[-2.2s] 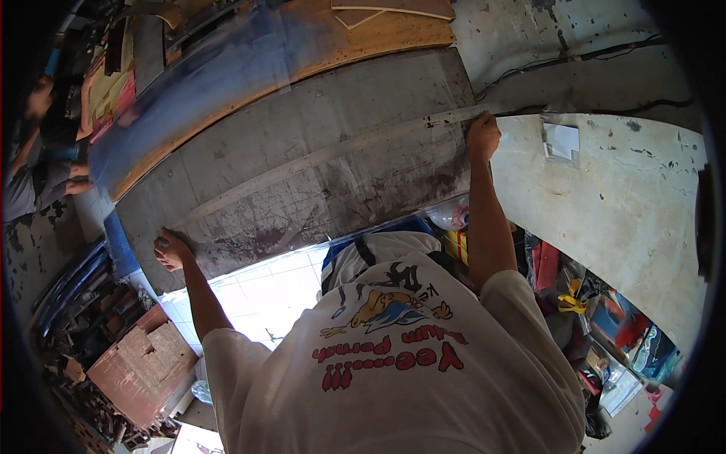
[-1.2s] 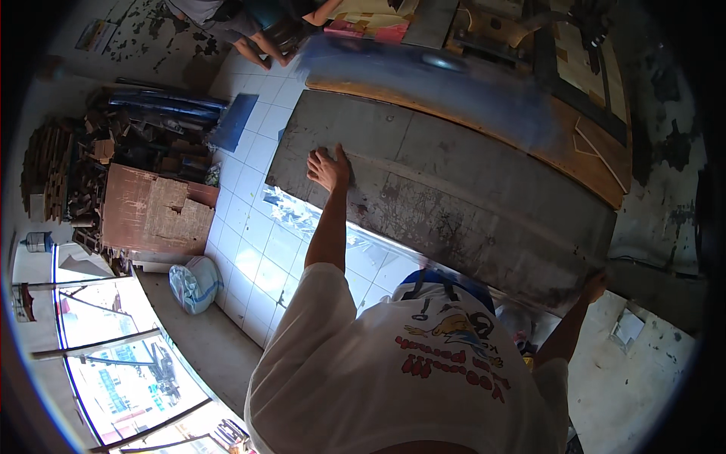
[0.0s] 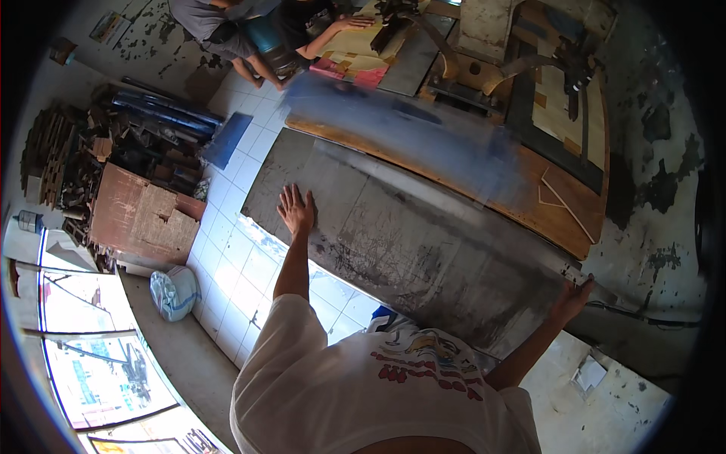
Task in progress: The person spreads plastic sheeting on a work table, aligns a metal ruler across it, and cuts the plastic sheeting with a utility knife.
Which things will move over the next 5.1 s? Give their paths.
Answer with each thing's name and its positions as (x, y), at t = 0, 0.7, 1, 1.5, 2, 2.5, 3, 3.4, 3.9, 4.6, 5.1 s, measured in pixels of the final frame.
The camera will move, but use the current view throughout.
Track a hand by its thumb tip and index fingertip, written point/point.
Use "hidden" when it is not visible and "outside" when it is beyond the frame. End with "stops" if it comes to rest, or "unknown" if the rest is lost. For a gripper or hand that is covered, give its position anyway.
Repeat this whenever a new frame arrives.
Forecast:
long metal ruler: (465, 209) (455, 131) (461, 135) stops
clear plastic sheeting: (420, 255) (420, 255) (420, 255) (414, 245) (416, 244) (422, 253) (421, 255) (421, 255) (416, 252) (406, 262) (396, 259)
left hand: (308, 193)/(292, 184) (306, 195)/(292, 187) (308, 192)/(296, 185) (330, 153)/(323, 143) (333, 151)/(327, 145) (328, 146)/(327, 138) (327, 144)/(320, 136) (314, 145)/(310, 145) (316, 150)/(313, 148) (274, 245)/(279, 243) (288, 258)/(296, 256)
right hand: (592, 283)/(589, 271) (571, 214)/(567, 212) (560, 245)/(563, 244) (546, 302)/(561, 309) (560, 290)/(561, 289) (557, 287)/(557, 289) (561, 281)/(558, 283) (562, 278)/(562, 280) (565, 278)/(561, 281) (555, 306)/(566, 299) (559, 309)/(566, 300)

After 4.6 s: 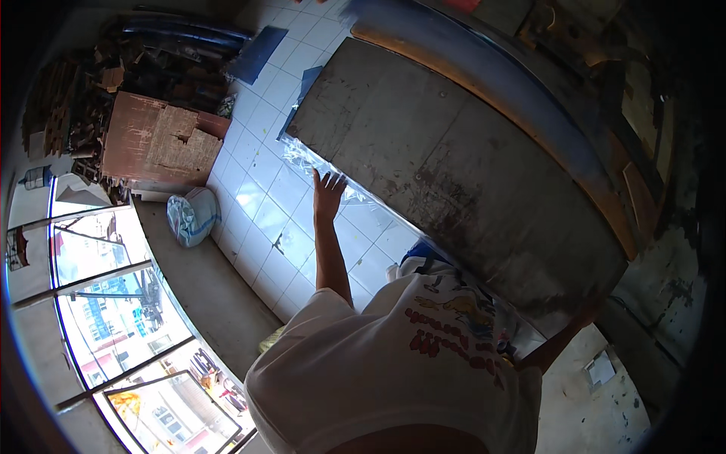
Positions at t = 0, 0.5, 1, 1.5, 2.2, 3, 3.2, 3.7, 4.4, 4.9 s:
clear plastic sheeting: (454, 204) (449, 204) (460, 205) (476, 207) (492, 203) (489, 208) (490, 207) (490, 209) (491, 211) (484, 207)
left hand: (327, 172)/(330, 169) (346, 189)/(354, 188) (348, 188)/(351, 198) (384, 123)/(368, 105) (419, 86)/(406, 70) (403, 73)/(396, 72) (404, 73)/(399, 70) (403, 72)/(402, 69) (397, 68)/(395, 69) (402, 71)/(400, 67)
right hand: (590, 293)/(600, 290) (591, 297)/(600, 291) (578, 302)/(585, 307) (584, 298)/(584, 291) (581, 308)/(583, 306) (585, 310)/(579, 311) stops

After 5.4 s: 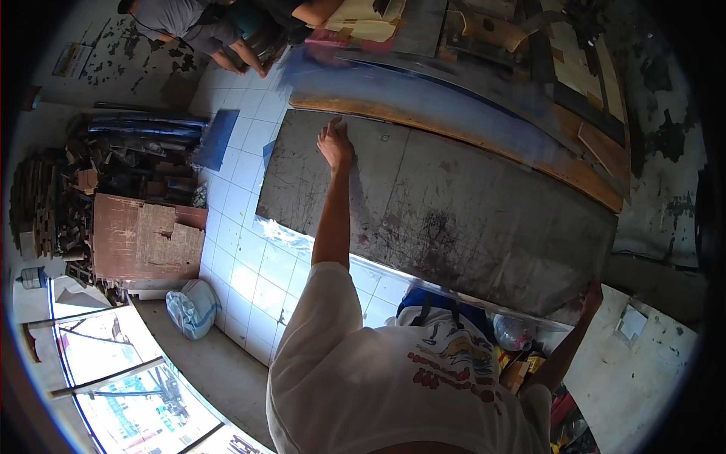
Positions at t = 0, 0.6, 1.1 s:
clear plastic sheeting: (459, 221) (458, 225) (471, 232)
left hand: (343, 127)/(341, 121) (350, 132)/(342, 116) (376, 149)/(372, 130)
right hand: (595, 277)/(590, 280) (592, 287)/(589, 289) (631, 310)/(627, 314)

